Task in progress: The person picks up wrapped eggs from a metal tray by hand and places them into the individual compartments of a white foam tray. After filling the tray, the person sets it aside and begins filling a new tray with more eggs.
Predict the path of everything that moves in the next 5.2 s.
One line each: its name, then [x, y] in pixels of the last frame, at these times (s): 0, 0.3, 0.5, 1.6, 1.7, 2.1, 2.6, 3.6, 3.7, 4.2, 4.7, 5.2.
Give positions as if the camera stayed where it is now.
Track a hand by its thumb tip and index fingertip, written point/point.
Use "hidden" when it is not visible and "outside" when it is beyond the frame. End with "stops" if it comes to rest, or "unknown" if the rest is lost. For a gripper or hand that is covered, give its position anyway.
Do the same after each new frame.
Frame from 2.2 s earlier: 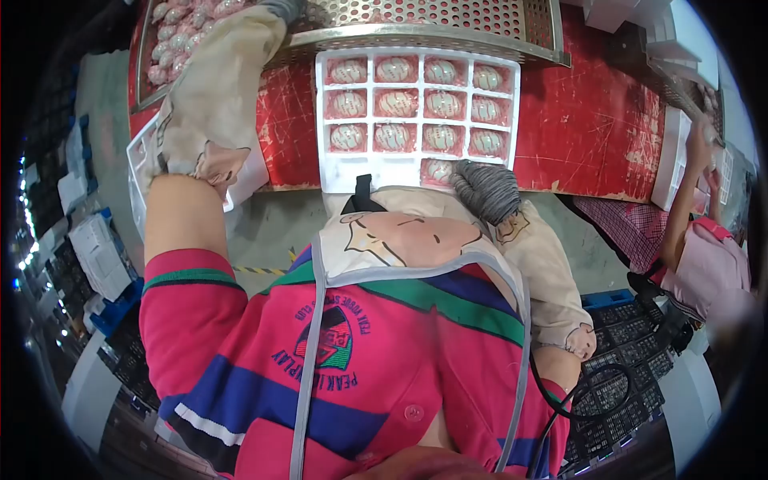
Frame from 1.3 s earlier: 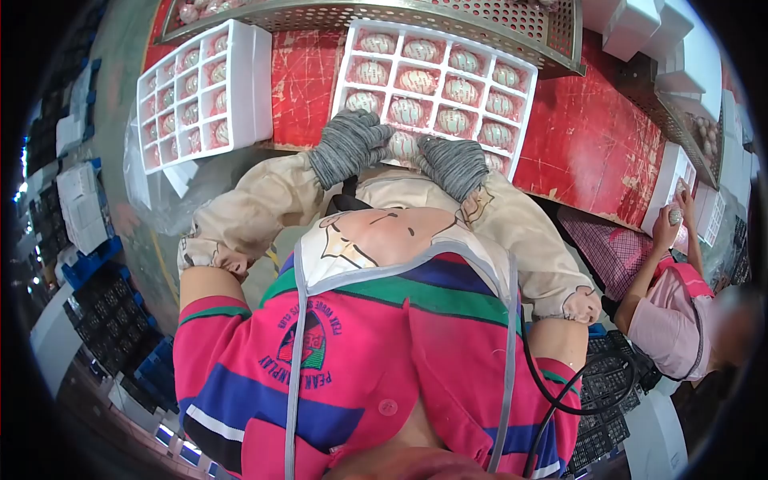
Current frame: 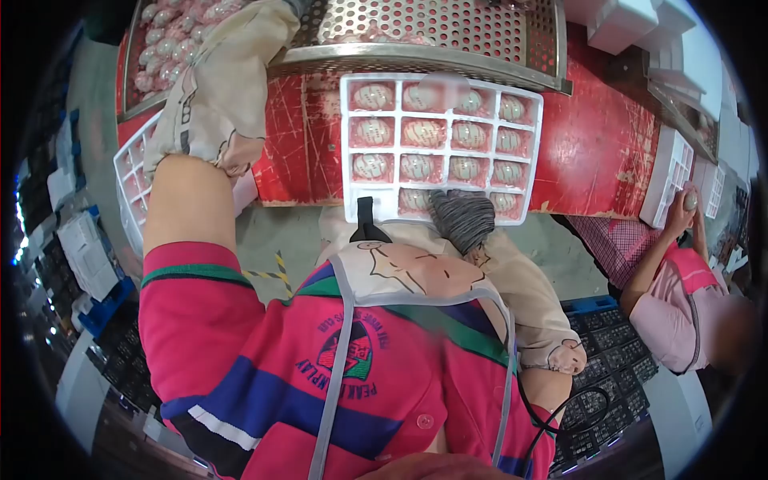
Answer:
white foam compartment tray: [440, 150] [440, 150] [440, 150] [440, 150] [440, 150] [440, 150] [465, 176] [167, 168] [168, 168] [183, 147] [147, 178] [150, 190]
wrapped egg: hidden hidden hidden [372, 183] [371, 183] [139, 252] stops

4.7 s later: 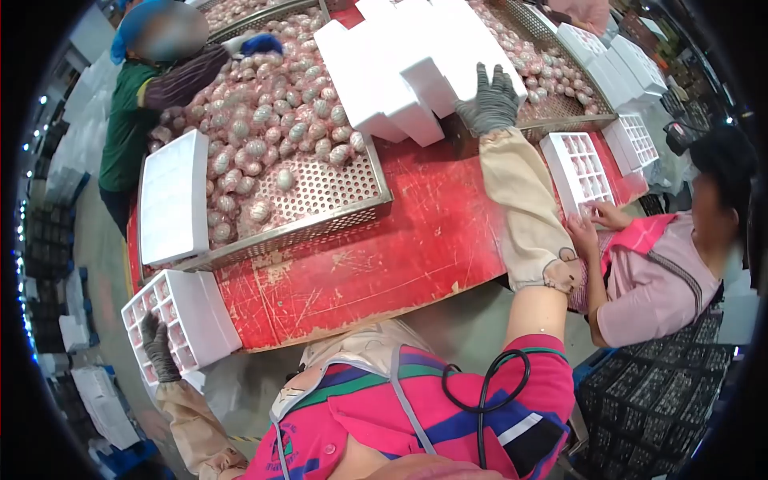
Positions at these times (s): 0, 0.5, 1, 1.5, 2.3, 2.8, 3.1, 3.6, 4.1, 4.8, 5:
white foam compartment tray: [478, 54] [506, 59] [321, 293] [343, 288] stops
wrapped egg: hidden hidden hidden hidden [289, 178] [383, 240] [385, 240] hidden hidden hidden hidden
left hand: [160, 324]/[149, 311] [210, 311]/[201, 293] [174, 299]/[170, 287] [257, 211]/[254, 198] [306, 185]/[297, 158] [387, 249]/[382, 232] [377, 249]/[371, 235] [377, 245]/[365, 240] [374, 241]/[365, 234] [321, 154]/[310, 138] [323, 203]/[315, 183]
right hand: [462, 99]/[486, 62] [531, 42]/[571, 11] [362, 246]/[353, 229] [354, 233]/[355, 218] [357, 182]/[360, 174] [401, 218]/[399, 211] [382, 246]/[370, 241] [381, 235]/[377, 234] [376, 235]/[377, 235] [375, 231]/[376, 233] [374, 241]/[378, 237]

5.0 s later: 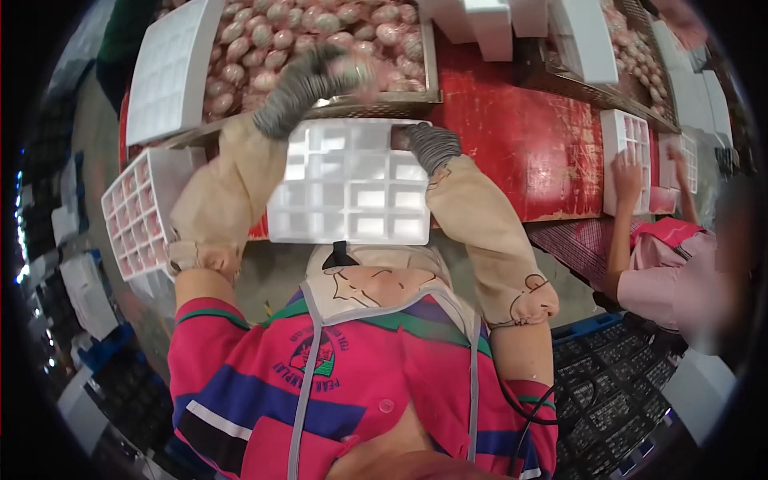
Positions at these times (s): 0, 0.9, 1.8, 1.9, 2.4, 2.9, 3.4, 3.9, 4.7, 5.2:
wrapped egg: [355, 74] [369, 145] stops
wrapped egg: hidden hidden [345, 69] [336, 73] [336, 146] stops
left hand: [360, 80]/[355, 53] [359, 155]/[362, 139] [349, 84]/[347, 68] [338, 77]/[338, 59] [323, 153]/[323, 136] [325, 141]/[322, 131] [317, 70]/[309, 58] [292, 148]/[291, 120] [287, 150]/[285, 138] [294, 148]/[292, 134]
right hand: [403, 141]/[408, 138] [363, 144]/[367, 128] [375, 146]/[383, 136] [374, 146]/[382, 136] [338, 153]/[346, 139] [337, 145]/[339, 135] [346, 151]/[343, 137] [337, 154]/[336, 137] [304, 152]/[310, 131] [298, 145]/[307, 137]

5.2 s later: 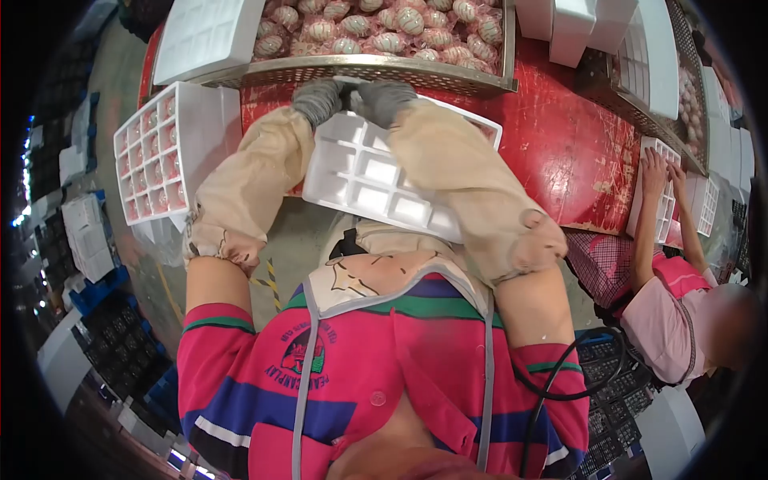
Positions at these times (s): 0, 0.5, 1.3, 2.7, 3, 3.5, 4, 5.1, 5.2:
wrapped egg: [352, 98] [363, 110] stops
wrapped egg: hidden hidden [503, 127] [513, 143] stops
left hand: [349, 104]/[347, 90] [369, 138]/[362, 106] [389, 116]/[391, 107] [382, 110]/[374, 94] [395, 109]/[381, 102] [391, 124]/[381, 93] [390, 109]/[384, 94] [371, 97]/[368, 95] [366, 95]/[364, 95]
right hand: [355, 102]/[365, 96] [458, 33]/[464, 23] [528, 125]/[523, 124] [469, 142]/[472, 118] [401, 109]/[414, 103] [418, 118]/[417, 105] [400, 107]/[406, 86] [404, 90]/[407, 70] [420, 132]/[421, 119]

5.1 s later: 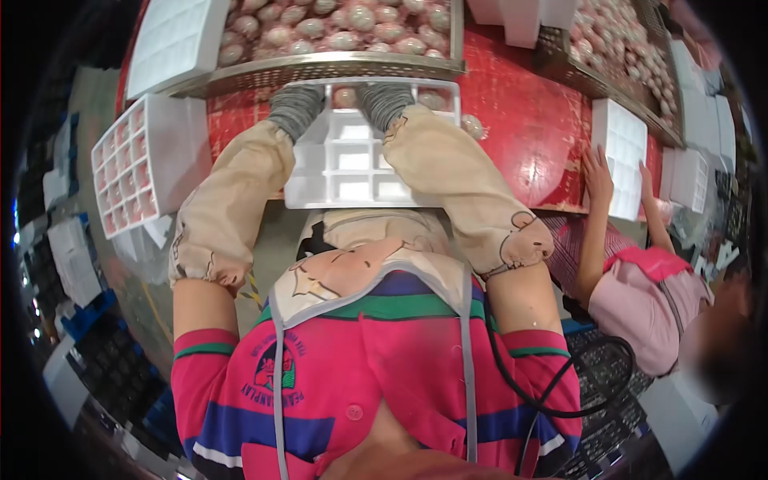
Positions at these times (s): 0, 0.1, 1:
wrapped egg: [472, 126] [472, 126] [431, 128]
left hand: [324, 94]/[322, 92] [320, 92]/[319, 93] [423, 138]/[424, 119]
right hand: [355, 83]/[357, 64] [368, 119]/[370, 108] [437, 142]/[434, 111]

